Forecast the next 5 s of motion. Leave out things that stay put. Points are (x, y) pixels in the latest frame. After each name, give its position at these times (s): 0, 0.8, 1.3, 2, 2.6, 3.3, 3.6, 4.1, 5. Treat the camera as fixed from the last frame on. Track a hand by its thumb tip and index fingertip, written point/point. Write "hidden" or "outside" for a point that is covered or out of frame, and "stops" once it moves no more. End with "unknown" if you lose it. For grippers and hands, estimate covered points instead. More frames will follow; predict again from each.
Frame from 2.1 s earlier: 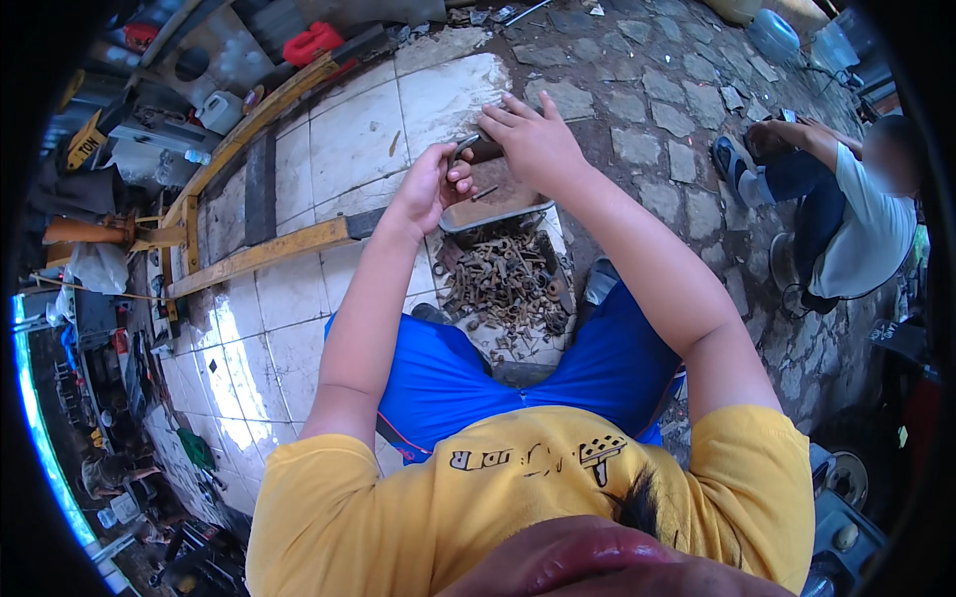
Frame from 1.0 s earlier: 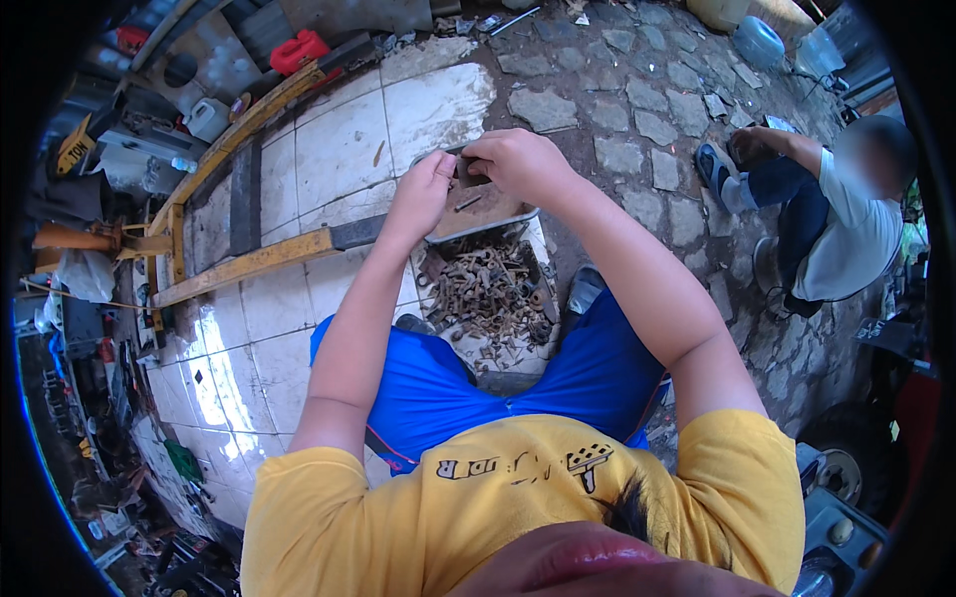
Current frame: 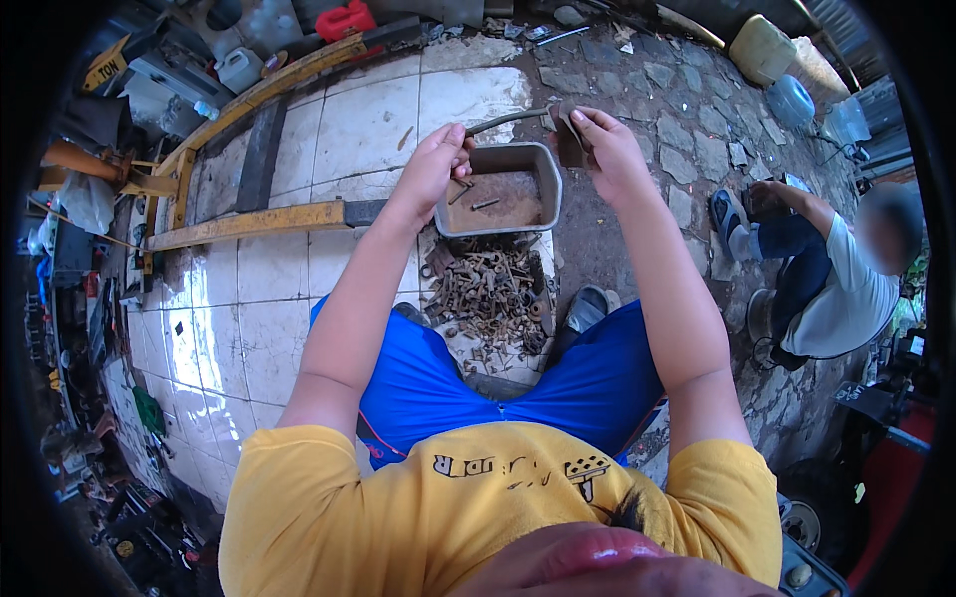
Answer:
bent dark metal rod: (493, 122) (508, 144) (515, 154) (511, 154) (510, 139) (521, 146) (519, 131) (509, 141) (532, 155)
brown sandpaper piece: (569, 136) (529, 133) (526, 137) (530, 129) (548, 135) (544, 125) (521, 144) (525, 156) (568, 133)
left hand: (460, 124)/(471, 148) (488, 149)/(501, 171) (496, 170)/(511, 189) (493, 166)/(507, 185) (502, 153)/(487, 156) (509, 179)/(493, 167) (509, 175)/(493, 167) (505, 174)/(490, 168) (499, 161)/(496, 140)
right hand: (578, 109)/(562, 111) (572, 109)/(527, 105) (574, 104)/(519, 105) (566, 106)/(515, 109) (566, 110)/(535, 109) (548, 110)/(523, 110) (516, 137)/(501, 132) (532, 129)/(506, 132) (570, 112)/(551, 113)

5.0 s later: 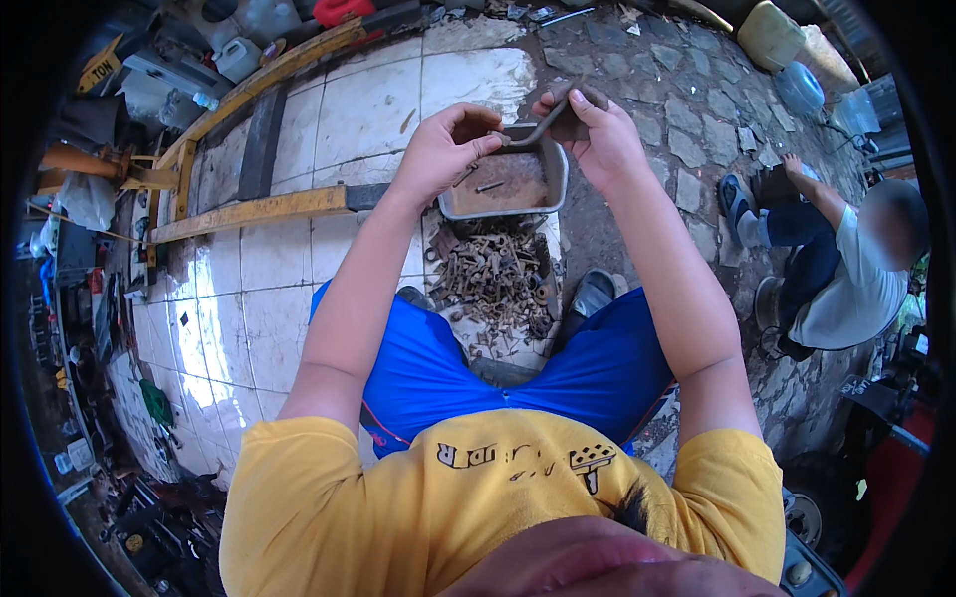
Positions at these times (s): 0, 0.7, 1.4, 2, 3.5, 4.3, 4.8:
bent dark metal rod: (535, 136) (534, 136) (527, 139) (535, 138) (503, 127) (499, 130) (484, 113)
brown sandpaper piece: (572, 113) (570, 110) (562, 114) (567, 115) (506, 134) (511, 124) (520, 122)
left hand: (500, 142)/(497, 120) (508, 152)/(502, 120) (501, 149)/(495, 127) (508, 145)/(502, 120) (491, 125)/(505, 154) (487, 121)/(488, 142) (470, 109)/(473, 102)
right hand: (573, 92)/(554, 93) (575, 89)/(553, 89) (566, 92)/(550, 94) (566, 93)/(548, 94) (500, 123)/(483, 135) (516, 135)/(510, 119) (522, 125)/(516, 111)

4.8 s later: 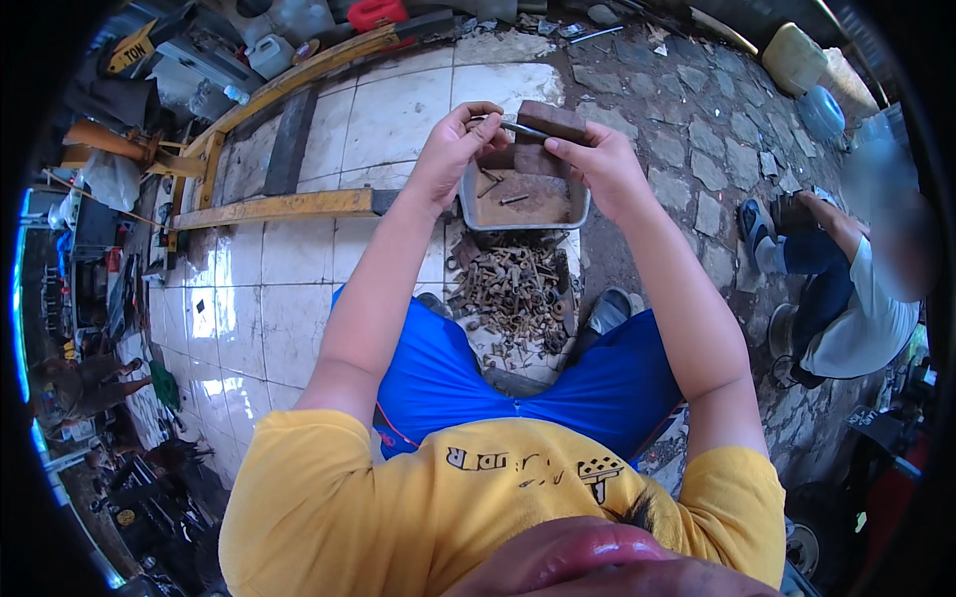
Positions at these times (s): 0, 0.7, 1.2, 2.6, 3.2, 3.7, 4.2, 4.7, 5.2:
bent dark metal rod: (512, 127) (517, 120) (514, 111) (494, 106) (511, 135) (518, 136) (508, 152) (510, 164) (512, 154)
brown sandpaper piece: (547, 137) (564, 123) (570, 121) (554, 136) (536, 142) (544, 139) (535, 150) (532, 180) (537, 175)
left hand: (499, 122)/(501, 116) (498, 124)/(496, 115) (479, 123)/(484, 103) (467, 119)/(465, 93) (510, 143)/(504, 134) (506, 136)/(511, 167) (513, 150)/(502, 166) (510, 171)/(515, 166) (511, 160)/(513, 149)
right hand: (548, 141)/(543, 127) (568, 120)/(563, 110) (572, 116)/(568, 107) (556, 130)/(543, 120) (553, 124)/(536, 126) (567, 113)/(543, 114) (544, 130)/(531, 136) (535, 172)/(528, 158) (538, 150)/(541, 158)

